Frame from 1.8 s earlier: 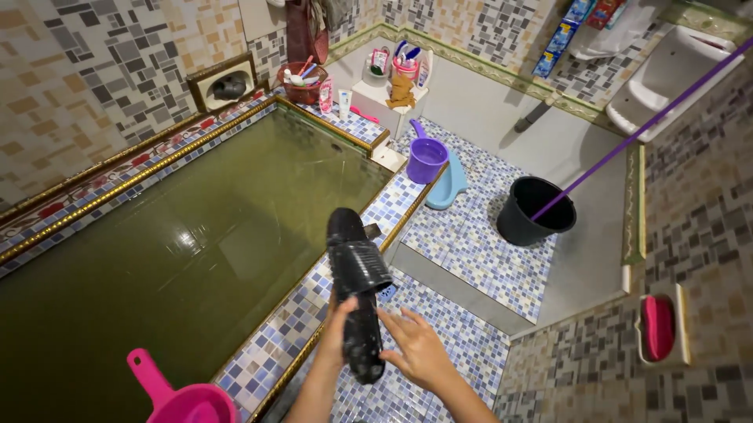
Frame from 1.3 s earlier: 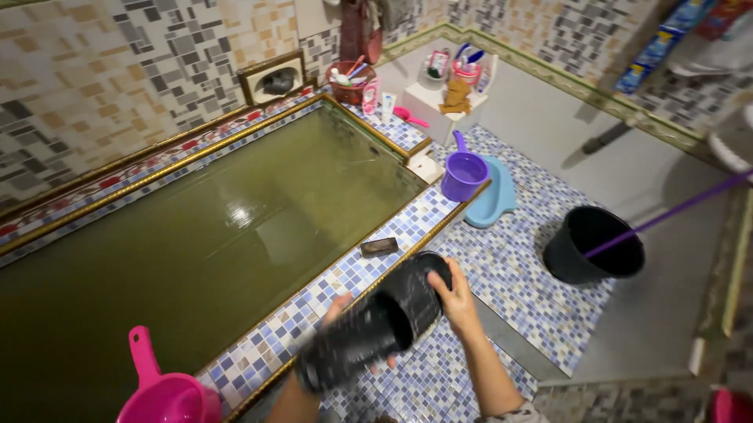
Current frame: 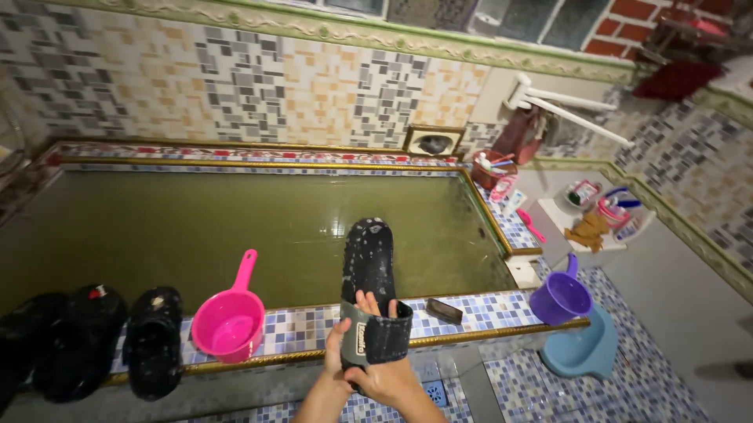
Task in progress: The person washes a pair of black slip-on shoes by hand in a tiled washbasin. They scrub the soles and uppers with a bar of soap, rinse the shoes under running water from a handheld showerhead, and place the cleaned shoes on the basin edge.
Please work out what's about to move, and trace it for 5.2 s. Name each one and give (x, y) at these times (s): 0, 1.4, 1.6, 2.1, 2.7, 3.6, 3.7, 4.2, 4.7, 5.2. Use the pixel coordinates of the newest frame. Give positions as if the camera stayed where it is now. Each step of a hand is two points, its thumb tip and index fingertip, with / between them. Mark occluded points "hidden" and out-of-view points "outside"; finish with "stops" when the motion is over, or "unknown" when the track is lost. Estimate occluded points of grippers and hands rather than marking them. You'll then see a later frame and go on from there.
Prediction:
black slide sandal with grey strap: (371, 300) (348, 310) (319, 299) (344, 316) (366, 323) (313, 359) (317, 352) (337, 328) (338, 298) (305, 291)
left hand: (345, 318)/(365, 306) (323, 322)/(343, 301) (292, 308)/(321, 296) (326, 322)/(350, 321) (360, 357)/(362, 330) (296, 395)/(308, 345) (297, 382)/(310, 343) (313, 360)/(299, 325) (328, 345)/(309, 311) (303, 344)/(322, 336)
right hand: (341, 375)/(355, 314) (304, 386)/(326, 324) (323, 399)/(325, 359) (353, 373)/(360, 385) (339, 357)/(345, 320) (356, 277)/(338, 288) (363, 282)/(331, 289) (372, 290)/(352, 291) (342, 359)/(347, 328) (282, 404)/(291, 352)

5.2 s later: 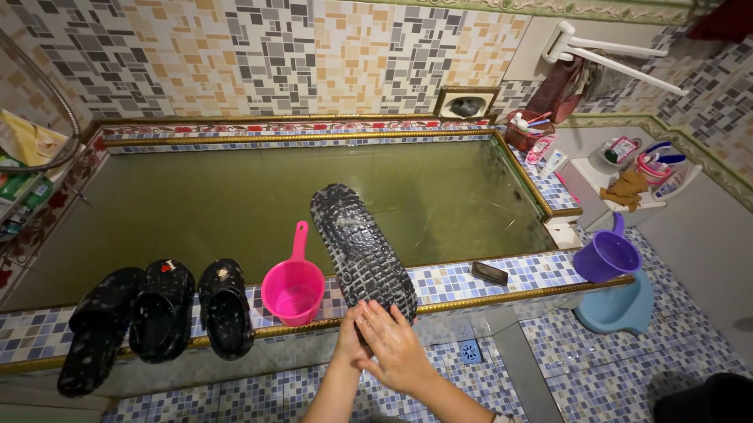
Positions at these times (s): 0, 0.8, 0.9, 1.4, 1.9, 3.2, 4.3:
black slide sandal with grey strap: (362, 256) (361, 277) (349, 276) (388, 297) (369, 291) (411, 326) (405, 283)
left hand: (361, 307)/(377, 300) (365, 357)/(374, 311) (354, 347)/(360, 303) (375, 368)/(390, 333) (365, 366)/(376, 325) (402, 375)/(412, 338) (391, 310)/(395, 298)
right hand: (356, 359)/(360, 312) (361, 327)/(366, 276) (369, 371)/(364, 328) (431, 298)/(408, 300) (388, 360)/(380, 310) (402, 255)/(414, 222) (508, 301)/(479, 284)

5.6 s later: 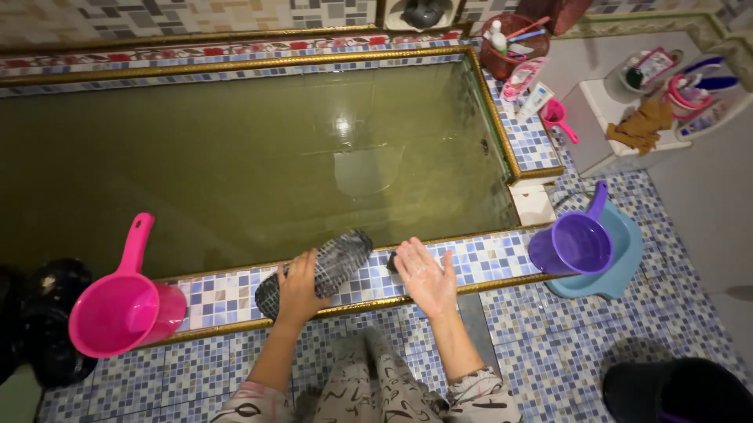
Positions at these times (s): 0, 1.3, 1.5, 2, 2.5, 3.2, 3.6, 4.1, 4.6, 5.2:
black slide sandal with grey strap: (315, 275) (314, 285) (310, 284) (307, 283) (313, 283) (314, 288) (319, 283) (342, 288) (320, 293) outside
left hand: (331, 302)/(314, 251) (320, 313)/(314, 259) (319, 311)/(314, 261) (315, 315)/(320, 269) (317, 312)/(324, 268) (315, 318)/(333, 285) (313, 307)/(334, 276) (315, 329)/(330, 300) outside outside
right hand: (451, 249)/(411, 238) (327, 279)/(347, 251) (308, 303)/(319, 268) (318, 317)/(325, 284) (356, 288)/(377, 266) (341, 314)/(330, 264) (336, 319)/(341, 271) (366, 316)/(374, 269) (298, 339)/(340, 300) outside

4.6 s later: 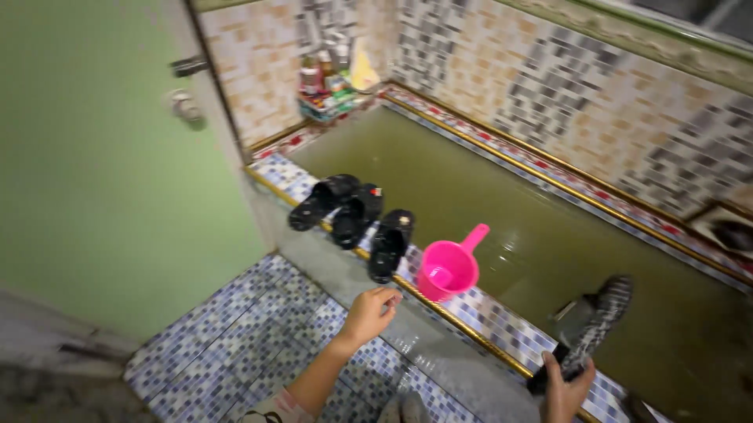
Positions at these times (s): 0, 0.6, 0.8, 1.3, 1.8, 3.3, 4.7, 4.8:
black slide sandal with grey strap: (585, 334) (283, 197) (267, 188) (276, 165) (288, 172) (287, 143) (281, 142) (277, 138)
left hand: (393, 308)/(397, 299) (210, 229)/(214, 227) (207, 210)/(210, 210) (225, 161)/(228, 157) (251, 139)/(254, 137) (233, 156)/(239, 146) (250, 172)/(261, 164) (251, 172)/(261, 165)
right hand: (547, 351)/(585, 353) (286, 215)/(288, 213) (271, 199)/(274, 201) (275, 173)/(288, 170) (280, 177)/(300, 179) (261, 163)/(295, 147) (279, 151)/(303, 144) (278, 148)/(302, 142)

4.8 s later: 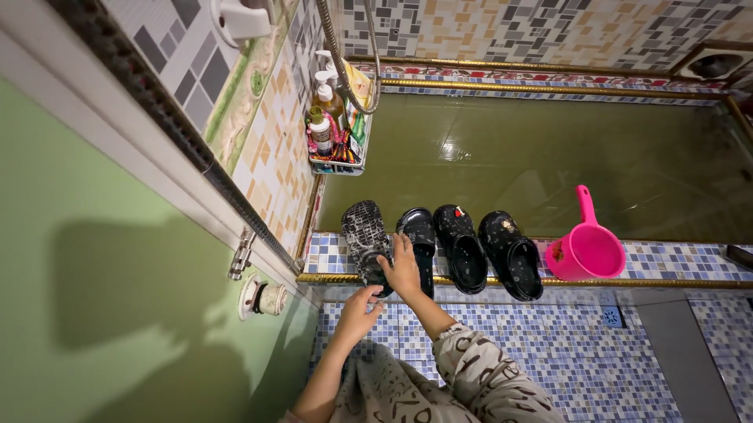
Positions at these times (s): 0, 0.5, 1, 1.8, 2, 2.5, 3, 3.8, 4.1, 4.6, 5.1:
black slide sandal with grey strap: (368, 247) (374, 263) (374, 263) (374, 263) (374, 263) (374, 263) (374, 263) (374, 263) (374, 263) (361, 244) (406, 213)
small dark rectangular scrub brush: (739, 255) (739, 255) (739, 255) (739, 255) (739, 255) (739, 255) (739, 255) (740, 249) (672, 222) (558, 202) (632, 225)
left hand: (381, 305)/(381, 289) (399, 292)/(401, 290) (463, 292)/(465, 293) (722, 364)/(721, 383) outside outside outside (601, 269)/(602, 268) (470, 276)/(468, 274) (380, 247)/(330, 236) (418, 243)/(373, 233)
right hand: (380, 257)/(396, 234) (402, 275)/(414, 248) (467, 302)/(475, 278) outside outside outside outside (721, 256)/(735, 239) (660, 237)/(674, 218) (562, 209)/(549, 198) (636, 236)/(619, 212)

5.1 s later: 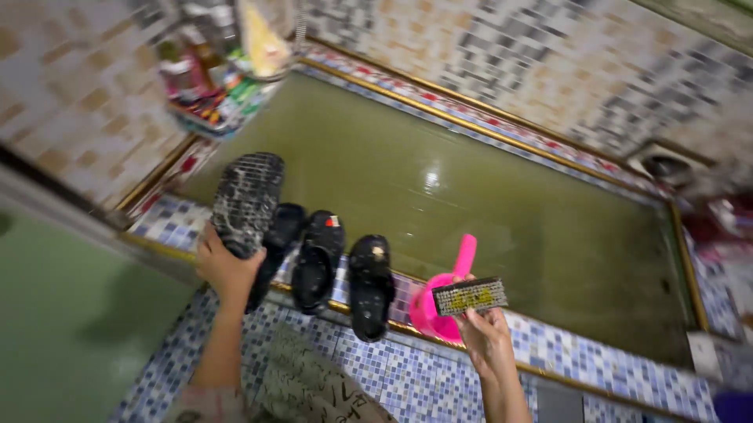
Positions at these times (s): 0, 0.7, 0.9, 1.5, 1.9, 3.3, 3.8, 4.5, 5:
black slide sandal with grey strap: (244, 211) outside outside (668, 371) stops
small dark rectangular scrub brush: (469, 296) outside outside outside (709, 422) (683, 388) (666, 362) (695, 398) (689, 412)
left hand: (263, 251)/(206, 224) outside/(610, 371) outside/(619, 380) (618, 399)/(622, 339) (642, 410)/(634, 350) (654, 410)/(638, 349) (659, 412)/(639, 349) (652, 413)/(654, 358) (651, 415)/(652, 358)
right hand: (468, 309)/(468, 279) outside outside outside (713, 420)/(697, 404) (658, 397)/(667, 375) (648, 366)/(657, 349) (671, 401)/(681, 383) (671, 412)/(680, 396)

